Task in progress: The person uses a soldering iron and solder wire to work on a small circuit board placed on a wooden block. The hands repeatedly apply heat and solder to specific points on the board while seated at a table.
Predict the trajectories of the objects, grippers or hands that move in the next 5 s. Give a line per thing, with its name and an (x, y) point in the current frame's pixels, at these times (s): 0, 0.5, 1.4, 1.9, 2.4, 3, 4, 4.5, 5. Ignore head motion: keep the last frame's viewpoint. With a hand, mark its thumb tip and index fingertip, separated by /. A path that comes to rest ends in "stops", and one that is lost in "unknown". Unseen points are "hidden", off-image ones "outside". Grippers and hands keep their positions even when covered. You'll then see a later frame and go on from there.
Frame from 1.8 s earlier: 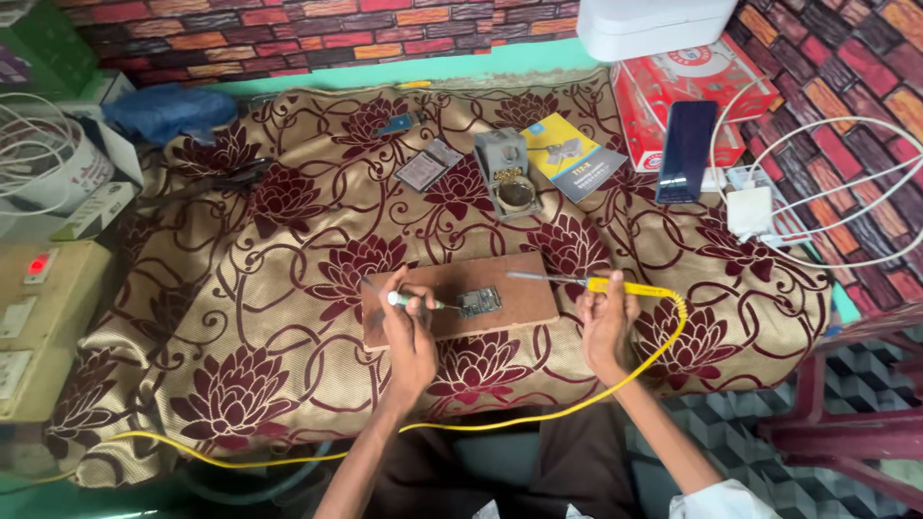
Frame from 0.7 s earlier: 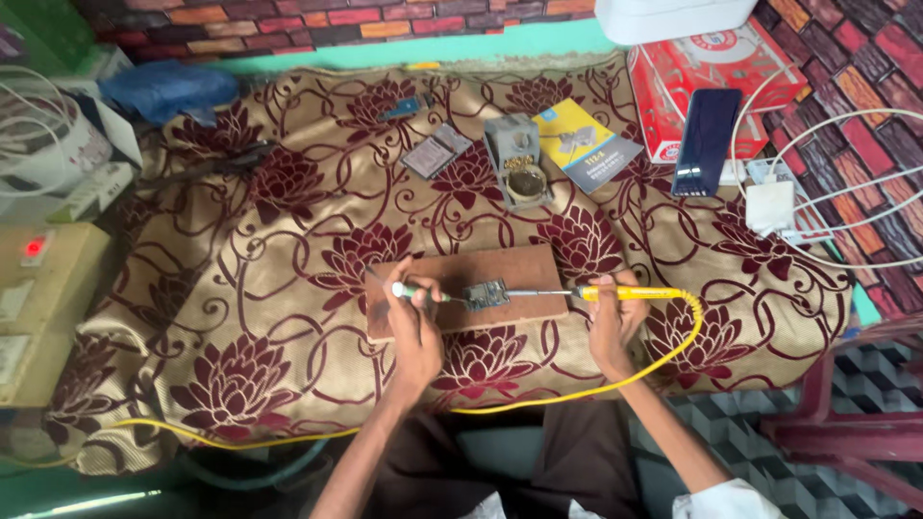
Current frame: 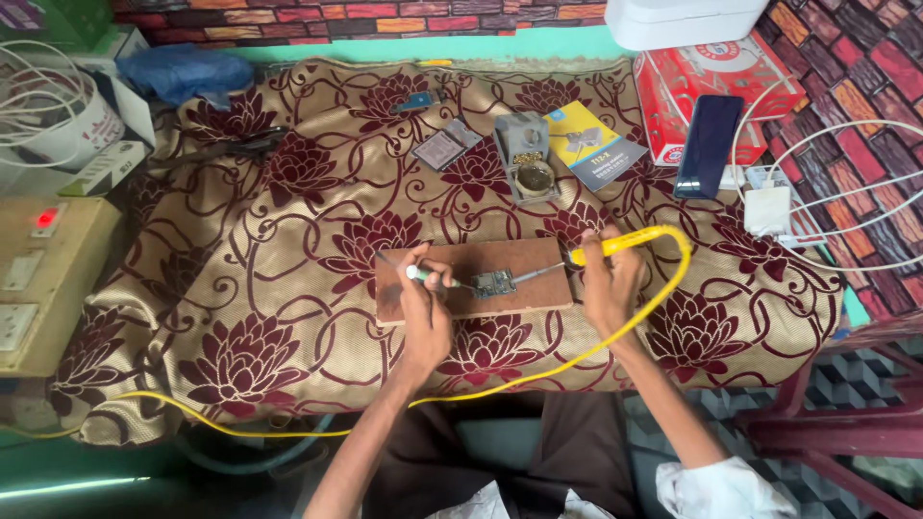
yellow soldering iron: (581, 255) (599, 201) (605, 281) (595, 299) stops
right hand: (588, 231)/(588, 259) (601, 200)/(606, 188) (628, 276)/(614, 276) (615, 290)/(606, 295) (617, 288)/(606, 294) (612, 285)/(605, 296) (608, 286)/(603, 300) stops

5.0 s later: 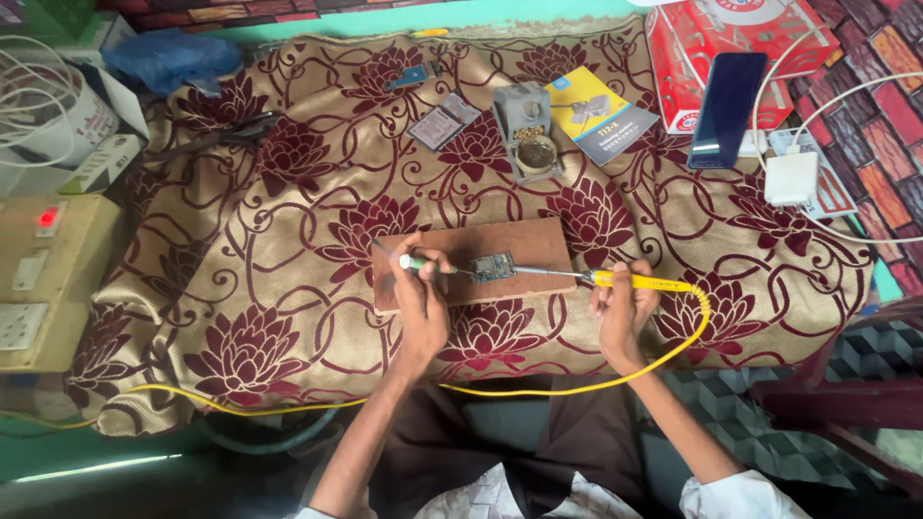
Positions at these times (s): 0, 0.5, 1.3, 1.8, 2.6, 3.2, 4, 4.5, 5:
yellow soldering iron: (603, 278) (598, 279) (596, 280) (579, 178) (617, 227) (600, 264) (596, 261) (600, 265) (603, 258)
green and white screwdriver: (428, 265) (430, 264) (423, 268) (422, 268) (426, 265) (427, 266) (448, 280) (455, 264) (449, 265)
small circuit board: (493, 267) (493, 267) (493, 267) (493, 267) (493, 267) (493, 267) (498, 266) (502, 266) (514, 263)
left hand: (424, 261)/(419, 234) (426, 262)/(424, 237) (420, 266)/(420, 243) (418, 267)/(420, 249) (423, 261)/(425, 247) (427, 262)/(425, 246) (446, 277)/(454, 271) (442, 270)/(457, 254) (442, 265)/(451, 258)
right hand: (617, 265)/(617, 282) (619, 268)/(612, 281) (619, 268)/(612, 278) (577, 187)/(582, 175) (648, 225)/(624, 227) (625, 249)/(611, 257) (621, 252)/(607, 258) (622, 256)/(604, 262) (628, 248)/(614, 255)

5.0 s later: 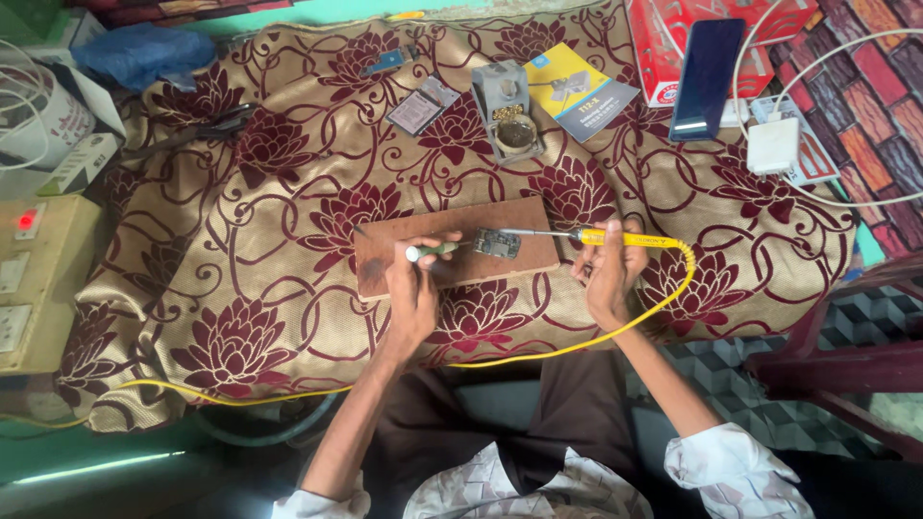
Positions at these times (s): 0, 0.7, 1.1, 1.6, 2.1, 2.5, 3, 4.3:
yellow soldering iron: (590, 236) (587, 240) (580, 246) (590, 241) (581, 246) stops
right hand: (614, 225)/(601, 233) (608, 225)/(596, 238) (605, 229)/(592, 238) (616, 230)/(597, 237) (606, 235)/(589, 240) (599, 234)/(583, 241) stops

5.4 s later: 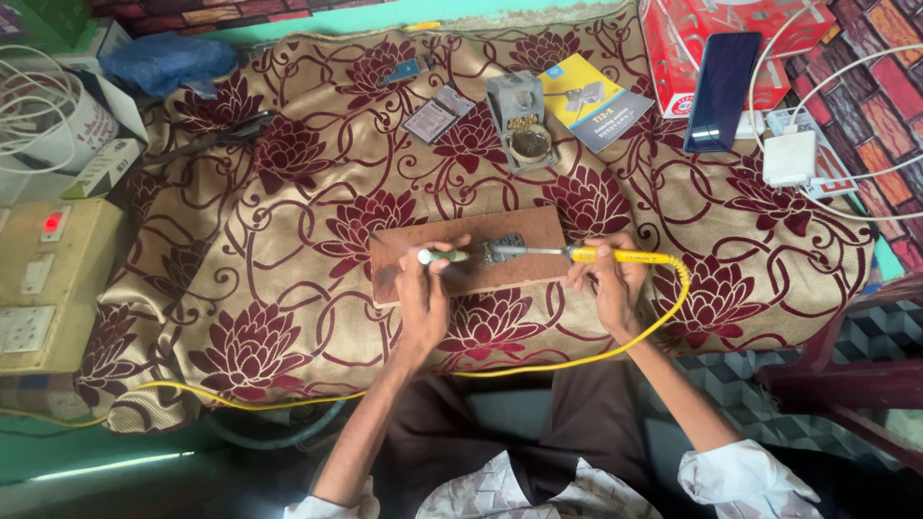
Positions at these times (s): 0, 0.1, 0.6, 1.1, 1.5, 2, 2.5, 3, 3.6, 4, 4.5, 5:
yellow soldering iron: (583, 254) (585, 245) (579, 254) (581, 258) (583, 252) (579, 254) (561, 231) (606, 226) (582, 217) (593, 232) (623, 238) (619, 166)
small circuit board: (503, 249) (503, 249) (503, 249) (504, 255) (503, 257) (503, 256) (501, 247) (490, 237) (482, 245) (489, 255) stops
left hand: (438, 255)/(448, 249) (438, 255)/(448, 248) (438, 253)/(445, 243) (437, 252)/(442, 244) (435, 250)/(442, 244) (435, 254)/(443, 246) (444, 253)/(454, 240) (444, 252)/(454, 236) (438, 240)/(446, 232) (433, 240)/(442, 230) (432, 248)/(438, 235) (430, 255)/(437, 239)
right hand: (604, 243)/(589, 243) (607, 240)/(590, 237) (595, 244)/(589, 250) (600, 248)/(589, 255) (603, 245)/(591, 248) (599, 246)/(586, 251) (570, 212)/(574, 233) (624, 208)/(616, 229) (594, 196)/(593, 220) (604, 216)/(605, 233) (626, 247)/(635, 231) (625, 165)/(627, 152)

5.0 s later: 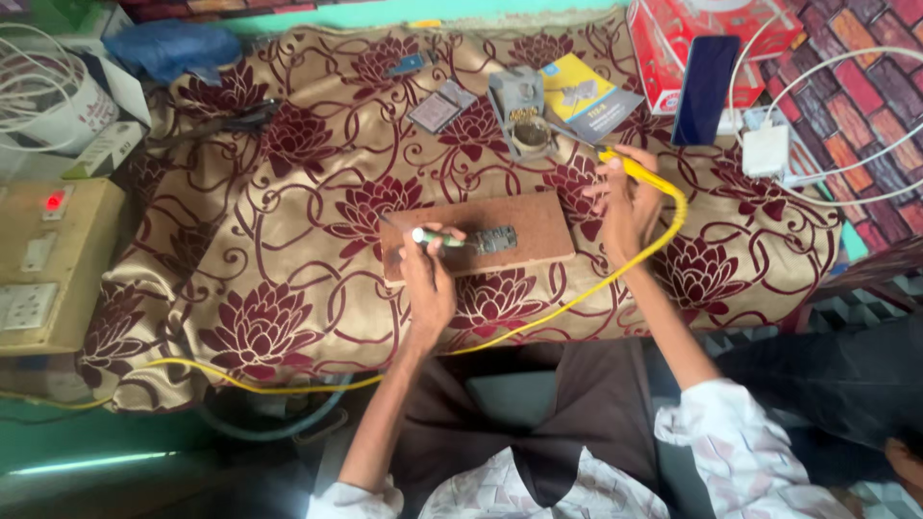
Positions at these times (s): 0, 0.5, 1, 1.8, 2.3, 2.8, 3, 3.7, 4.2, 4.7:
yellow soldering iron: (610, 159) (577, 141) (617, 183) (596, 191) (605, 190) (609, 225) (594, 233) (589, 237) (591, 237) (600, 239)
green and white screwdriver: (440, 238) (443, 237) (745, 230) (559, 354) (525, 341) (496, 330) (412, 254) (424, 237) (427, 239) (429, 244)
left hand: (432, 242)/(438, 226) (435, 243)/(441, 231) (715, 286)/(810, 229) (553, 353)/(562, 335) outside (500, 328)/(508, 316) (409, 259)/(412, 247) (418, 238)/(423, 231) (420, 239)/(427, 232) (420, 244)/(426, 238)
right hand: (616, 158)/(617, 147) (570, 133)/(572, 123) (606, 181)/(610, 155) (592, 193)/(596, 171) (617, 198)/(617, 179) (639, 212)/(616, 208) (622, 222)/(600, 221) (615, 225)/(598, 224) (613, 225)/(597, 224) (625, 227)/(605, 224)

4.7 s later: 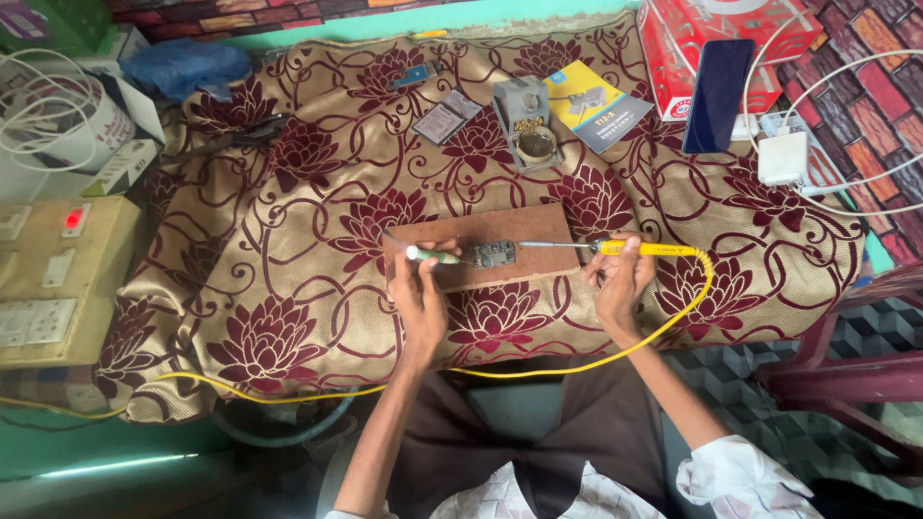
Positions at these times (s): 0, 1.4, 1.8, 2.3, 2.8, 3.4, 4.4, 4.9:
yellow soldering iron: (610, 248) (630, 181) (595, 155) (634, 198) (590, 236) (568, 229) (561, 226) (545, 222)
left hand: (427, 256)/(432, 250) (439, 259)/(441, 246) (446, 256)/(446, 247) (441, 258)/(445, 248) (437, 262)/(440, 247) stops
right hand: (636, 236)/(615, 233) (629, 189)/(633, 172) (594, 154)/(595, 140) (672, 188)/(639, 209) (618, 231)/(598, 230) (587, 215)/(569, 225) (575, 210)/(564, 228) (550, 208)/(555, 226)

